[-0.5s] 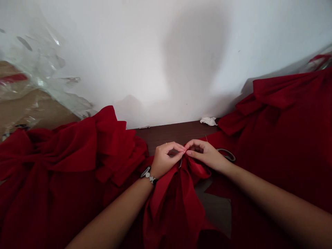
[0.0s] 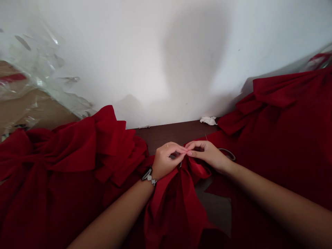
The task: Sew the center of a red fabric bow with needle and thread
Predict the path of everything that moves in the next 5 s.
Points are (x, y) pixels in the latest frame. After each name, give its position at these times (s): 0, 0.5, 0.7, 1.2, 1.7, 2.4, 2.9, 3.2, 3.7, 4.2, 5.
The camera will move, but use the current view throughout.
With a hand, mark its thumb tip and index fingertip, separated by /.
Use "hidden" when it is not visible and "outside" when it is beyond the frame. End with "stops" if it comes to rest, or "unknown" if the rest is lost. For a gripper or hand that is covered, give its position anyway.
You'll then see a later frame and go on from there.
left hand: (185, 153)/(186, 156) (185, 153)/(187, 154) (185, 152)/(187, 153) (186, 152)/(183, 153) (187, 154)/(185, 155) (191, 153)/(187, 146) (190, 151)/(188, 151) (190, 152)/(189, 155) (192, 154)/(192, 158) (188, 149)/(189, 151) (188, 151)/(188, 152)
right hand: (186, 153)/(188, 154) (189, 151)/(190, 152) (189, 150)/(190, 151) (193, 142)/(193, 145) (192, 148)/(193, 152) (190, 148)/(191, 151) (191, 146)/(193, 151) (190, 148)/(191, 152) (190, 146)/(191, 151) (190, 150)/(190, 150) (194, 143)/(195, 146)

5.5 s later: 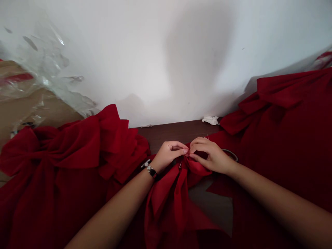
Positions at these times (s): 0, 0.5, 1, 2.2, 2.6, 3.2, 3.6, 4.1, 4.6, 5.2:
black-handled scissors: (228, 154) (228, 154) (228, 154) (228, 154) (228, 154) (228, 154) (228, 154) (220, 154) (214, 155) (216, 154)
left hand: (189, 151)/(188, 151) (190, 153)/(188, 151) (184, 150)/(186, 155) (187, 150)/(186, 152) (187, 150)/(187, 153) (188, 154)/(183, 154) (189, 153)/(184, 154) (194, 154)/(190, 155) (183, 146)/(179, 149) (178, 143)/(176, 138)
right hand: (191, 154)/(192, 159) (188, 153)/(189, 154) (190, 151)/(190, 153) (190, 148)/(188, 148) (190, 149)/(189, 151) (197, 143)/(198, 150) (193, 150)/(194, 154) (193, 143)/(196, 149) (219, 149)/(222, 152) (224, 164)/(224, 161)

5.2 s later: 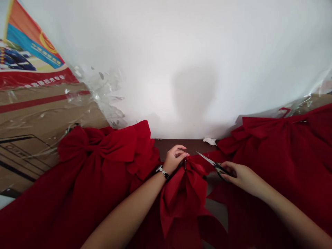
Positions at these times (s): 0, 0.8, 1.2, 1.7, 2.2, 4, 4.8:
red fabric bow: (186, 176) (185, 177) (185, 178) (186, 177) (186, 176) (185, 173) (176, 162)
black-handled scissors: (216, 166) (201, 163) (200, 164) (206, 163) (218, 165) stops
left hand: (188, 154)/(186, 150) (187, 154)/(186, 150) (187, 153)/(185, 150) (183, 150)/(180, 145) (187, 152)/(178, 149) (183, 150)/(183, 150) (174, 146)/(169, 138)
right hand: (222, 174)/(222, 173) (205, 167)/(205, 165) (203, 169)/(204, 167) (209, 167)/(212, 167) (222, 169)/(224, 169) unknown

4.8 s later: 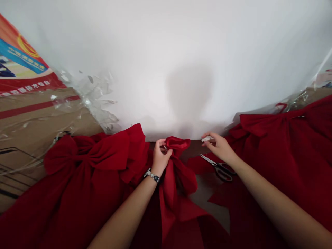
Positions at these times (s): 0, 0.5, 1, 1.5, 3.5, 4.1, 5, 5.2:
red fabric bow: (174, 166) (186, 172) (183, 173) (185, 169) (191, 160) (182, 193) (199, 211) (201, 212)
black-handled scissors: (217, 167) (217, 167) (222, 155) (219, 152) (257, 173) stops
left hand: (171, 149)/(166, 141) (194, 161)/(198, 153) (196, 168)/(195, 170) (198, 178)/(194, 179) (167, 144)/(163, 141) (168, 129)/(161, 134) (210, 175)/(209, 178) (211, 182)/(215, 171)
right hand: (203, 144)/(201, 141) (213, 168)/(212, 164) (219, 153)/(215, 146) (212, 151)/(208, 148) unknown

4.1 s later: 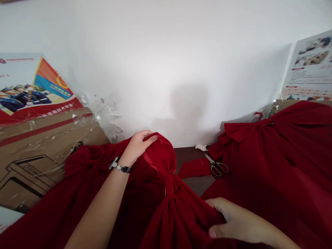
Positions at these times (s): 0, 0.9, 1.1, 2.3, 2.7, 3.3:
red fabric bow: (170, 185) (183, 201) (184, 200) (187, 201) (184, 200) (194, 172)
left hand: (159, 138)/(156, 142) (192, 172)/(193, 176) (191, 177)/(195, 168) (194, 189)/(191, 187) (185, 171)/(189, 175) (169, 176)/(166, 175)
right hand: (209, 231)/(198, 207) (198, 176)/(192, 171) (197, 177)/(192, 178) (198, 151)/(203, 157) (206, 159)/(207, 163) (226, 152)/(226, 150)

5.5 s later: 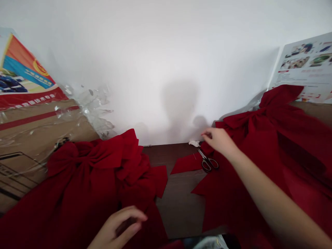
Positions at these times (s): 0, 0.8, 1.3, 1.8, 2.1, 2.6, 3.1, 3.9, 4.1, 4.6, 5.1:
needle with red thread: (195, 157) hidden hidden (195, 168) (196, 169) (194, 175) (192, 162) hidden hidden hidden (191, 159)
left hand: (138, 223)/(141, 221) (185, 164)/(184, 165) (182, 165)/(180, 168) (182, 179)/(180, 181) (182, 174)/(179, 176) (155, 146)/(155, 148) (157, 147)/(155, 151) (180, 162)/(174, 160) (181, 164)/(174, 162) (177, 163)/(181, 158) (181, 172)/(185, 174)
right hand: (204, 136)/(201, 136) (195, 156)/(194, 155) (195, 157)/(195, 156) (195, 157)/(195, 157) (191, 156)/(191, 157) (185, 157)/(183, 165) (190, 158)/(189, 163) (183, 157)/(180, 157) (183, 160)/(182, 161) (181, 161)/(182, 164) (177, 166)/(177, 168)

